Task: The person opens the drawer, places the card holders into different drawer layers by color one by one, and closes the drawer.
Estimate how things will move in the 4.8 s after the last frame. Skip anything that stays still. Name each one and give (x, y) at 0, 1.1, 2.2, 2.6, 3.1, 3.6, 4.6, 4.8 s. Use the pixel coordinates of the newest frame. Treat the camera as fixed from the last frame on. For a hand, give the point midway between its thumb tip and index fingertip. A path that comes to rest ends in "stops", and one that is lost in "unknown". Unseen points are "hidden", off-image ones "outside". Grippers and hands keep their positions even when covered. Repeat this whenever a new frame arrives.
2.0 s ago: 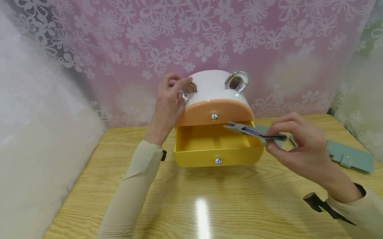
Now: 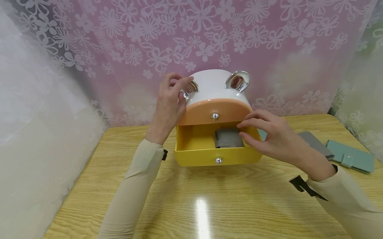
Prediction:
gray card holder with blue cards: (315, 144) (315, 144) (315, 144) (298, 142) (298, 140) (297, 135) (297, 129) (294, 127)
right hand: (242, 134) (267, 118) (290, 132) (296, 139) (295, 139) (294, 138) (296, 131) (294, 128)

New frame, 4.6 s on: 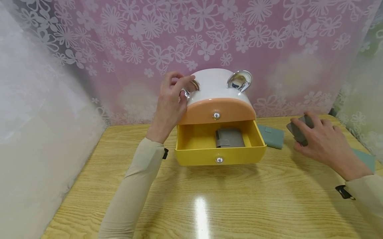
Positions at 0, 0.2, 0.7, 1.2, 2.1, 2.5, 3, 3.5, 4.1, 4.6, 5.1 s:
gray card holder with blue cards: (301, 129) (300, 128) (299, 124) (294, 120) (284, 114) (277, 115) (269, 115) (260, 114) (249, 118) (243, 120) (237, 124)
right hand: (297, 132) (295, 128) (293, 124) (291, 123) (288, 117) (282, 118) (275, 119) (264, 121) (251, 124) (244, 126) (236, 130)

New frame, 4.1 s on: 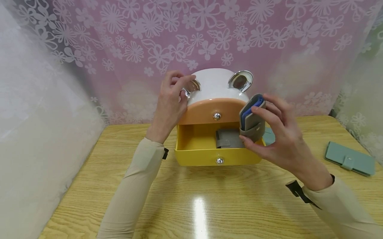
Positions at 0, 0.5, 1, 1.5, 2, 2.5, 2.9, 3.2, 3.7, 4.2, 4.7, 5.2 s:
gray card holder with blue cards: (253, 119) (246, 121) (240, 125) (236, 127) (236, 128) (232, 132) (228, 133) (226, 135) (222, 136) (220, 137) (210, 139) (210, 139)
right hand: (253, 125) (245, 127) (238, 131) (233, 132) (231, 135) (229, 139) (227, 142) (226, 144) (224, 146) (223, 148) (222, 150) (223, 152)

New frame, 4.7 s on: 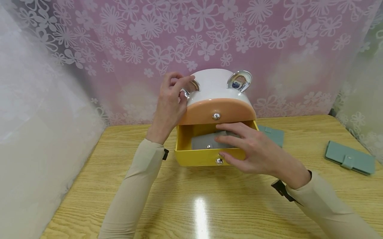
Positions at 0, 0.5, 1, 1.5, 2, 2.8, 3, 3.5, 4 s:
right hand: (221, 150) (222, 152) (222, 159) (223, 163) (223, 165) (224, 161) (224, 161) (224, 158) (224, 158)

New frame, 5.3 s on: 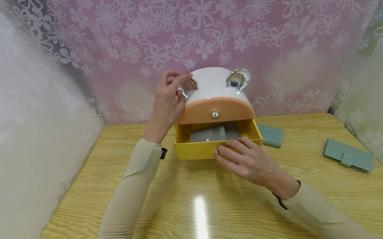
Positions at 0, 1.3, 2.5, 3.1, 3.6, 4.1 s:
yellow drawer: (218, 141) (218, 140) (217, 137) (216, 136) stops
right hand: (223, 153) (223, 150) (221, 147) (221, 146) (220, 143) (218, 143)

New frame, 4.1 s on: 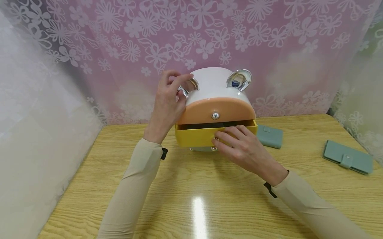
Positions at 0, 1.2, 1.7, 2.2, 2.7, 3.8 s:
right hand: (219, 143) (218, 140) (218, 137) (218, 136) (219, 140) (218, 151)

